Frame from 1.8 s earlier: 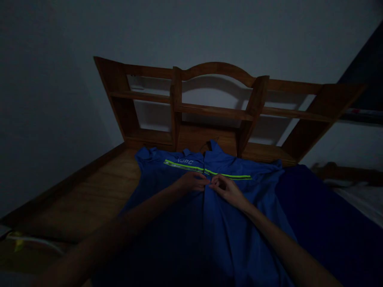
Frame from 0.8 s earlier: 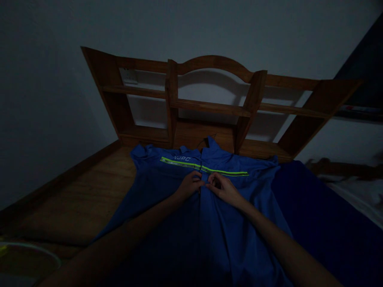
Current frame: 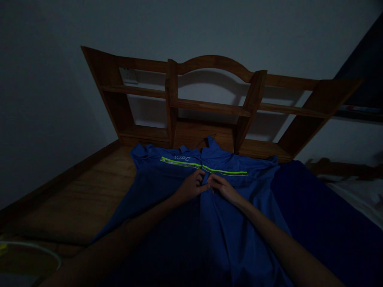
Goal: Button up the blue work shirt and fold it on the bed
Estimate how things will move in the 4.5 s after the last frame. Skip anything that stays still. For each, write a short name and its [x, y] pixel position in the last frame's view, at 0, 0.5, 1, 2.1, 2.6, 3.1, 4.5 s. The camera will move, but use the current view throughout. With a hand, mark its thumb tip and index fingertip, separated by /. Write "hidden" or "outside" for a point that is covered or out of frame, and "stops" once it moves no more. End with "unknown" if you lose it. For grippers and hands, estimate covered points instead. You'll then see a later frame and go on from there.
left hand: [209, 186]/[207, 176] [207, 185]/[206, 176] [205, 184]/[206, 179] [203, 183]/[203, 182] [204, 183]/[202, 185] [203, 188]/[202, 188] [203, 187]/[196, 189]

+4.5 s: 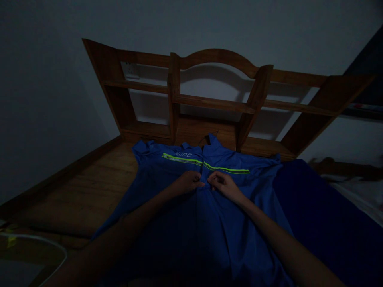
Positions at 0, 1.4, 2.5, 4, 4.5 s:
blue work shirt: [201, 210] [197, 226] [201, 221] [200, 219] [199, 217]
left hand: [205, 184]/[197, 186] [189, 228]/[196, 224] [197, 219]/[203, 223] [202, 224]/[202, 225] [200, 222]/[198, 221]
right hand: [209, 180]/[209, 181] [208, 237]/[203, 234] [213, 227]/[207, 220] [214, 223]/[212, 221] [209, 226]/[206, 222]

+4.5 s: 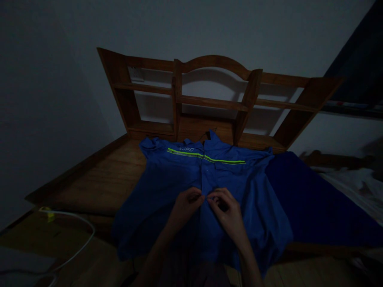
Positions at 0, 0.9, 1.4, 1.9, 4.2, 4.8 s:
blue work shirt: [203, 194] [203, 193] [203, 193] [203, 193] [199, 195] [204, 184]
left hand: [204, 197]/[203, 198] [203, 196]/[201, 190] [203, 194]/[199, 189] [203, 196]/[198, 188] [142, 166]/[136, 169] [153, 139]/[151, 140]
right hand: [212, 199]/[209, 197] [210, 203]/[203, 196] [210, 196]/[208, 195] [208, 195]/[207, 192] [281, 184]/[280, 185] [273, 144]/[276, 145]

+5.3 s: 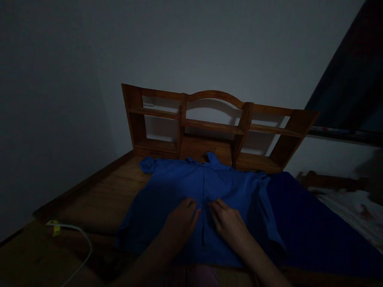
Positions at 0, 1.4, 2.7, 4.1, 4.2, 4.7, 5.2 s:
left hand: [197, 209]/[199, 204] [202, 204]/[207, 205] [206, 203]/[208, 207] [206, 203]/[201, 199] [205, 204]/[201, 199] [207, 204]/[203, 200] [208, 206]/[203, 200]
right hand: [216, 209]/[210, 207] [215, 207]/[208, 203] [213, 205]/[212, 204] [213, 205]/[210, 203] [212, 205]/[210, 203] [213, 205]/[212, 202] [214, 207]/[209, 200]

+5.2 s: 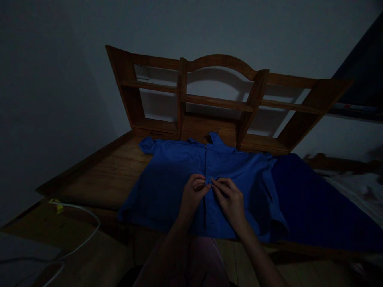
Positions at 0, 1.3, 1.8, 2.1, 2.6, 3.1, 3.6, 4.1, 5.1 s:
right hand: [217, 187]/[212, 180] [220, 220]/[216, 208] [211, 184]/[207, 181] [212, 183]/[206, 178] [214, 236]/[215, 212] [224, 227]/[219, 224] [224, 223]/[221, 218] [222, 223]/[217, 222] [216, 223]/[218, 223]

